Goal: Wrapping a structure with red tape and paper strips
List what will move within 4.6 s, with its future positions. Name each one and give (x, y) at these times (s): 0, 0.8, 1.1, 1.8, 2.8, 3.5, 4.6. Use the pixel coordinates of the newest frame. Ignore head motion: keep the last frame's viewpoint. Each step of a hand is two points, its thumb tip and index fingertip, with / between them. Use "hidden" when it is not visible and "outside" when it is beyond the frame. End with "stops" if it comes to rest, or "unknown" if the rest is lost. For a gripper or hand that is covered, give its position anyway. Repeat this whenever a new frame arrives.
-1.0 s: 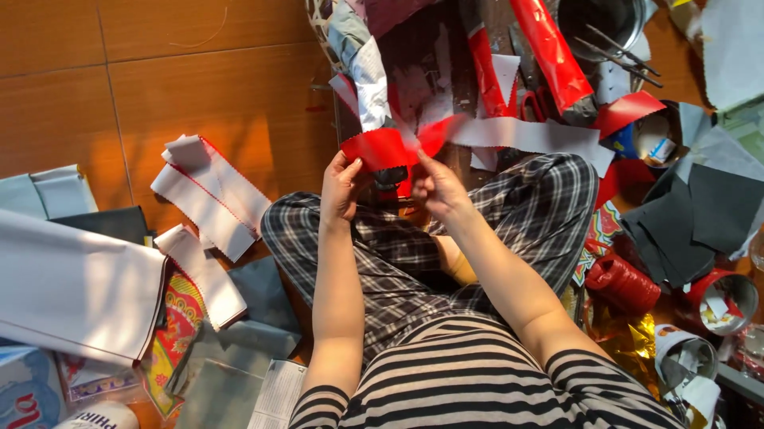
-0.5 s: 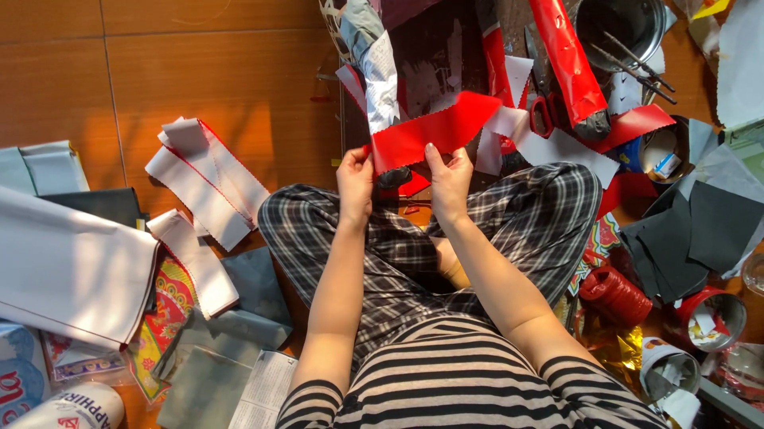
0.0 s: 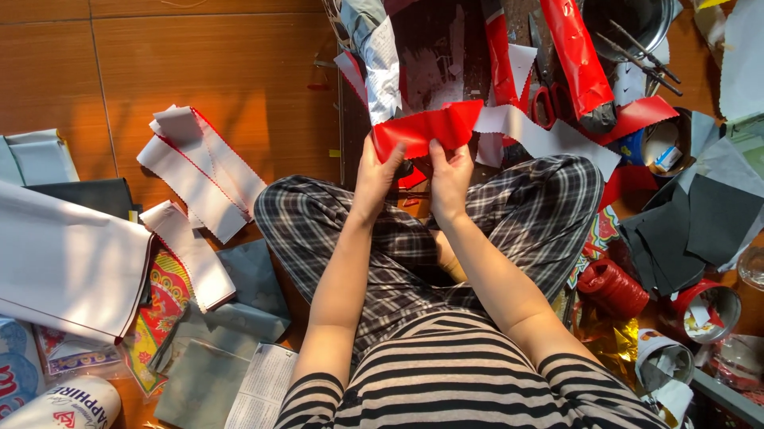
long red paper strip with white back: (439, 126) (451, 128) (469, 136) (416, 130) (415, 10) (414, 112) (419, 109)
left hand: (404, 143)/(383, 126) (364, 134)/(395, 138) (389, 139)/(384, 125) (361, 162)/(370, 174) (418, 93)/(444, 50) (404, 136)/(375, 123) (389, 143)/(334, 114)
right hand: (431, 140)/(439, 134) (369, 141)/(411, 102) (372, 135)/(379, 120) (375, 122)/(373, 116) (361, 166)/(382, 138) (406, 117)/(404, 139) (361, 106)/(367, 120)

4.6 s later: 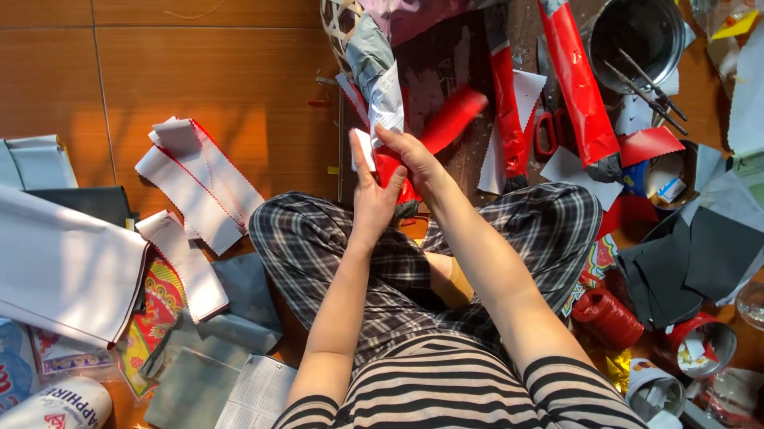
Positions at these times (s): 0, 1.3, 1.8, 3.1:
long red paper strip with white back: (432, 133) (440, 121) (403, 128) (435, 87)
left hand: (402, 167)/(347, 136) (391, 143)/(358, 125) (410, 151)/(371, 128) (388, 125)/(381, 130)
right hand: (374, 127)/(379, 140) (412, 134)/(413, 134) (416, 148)/(411, 163) (413, 113)/(405, 129)

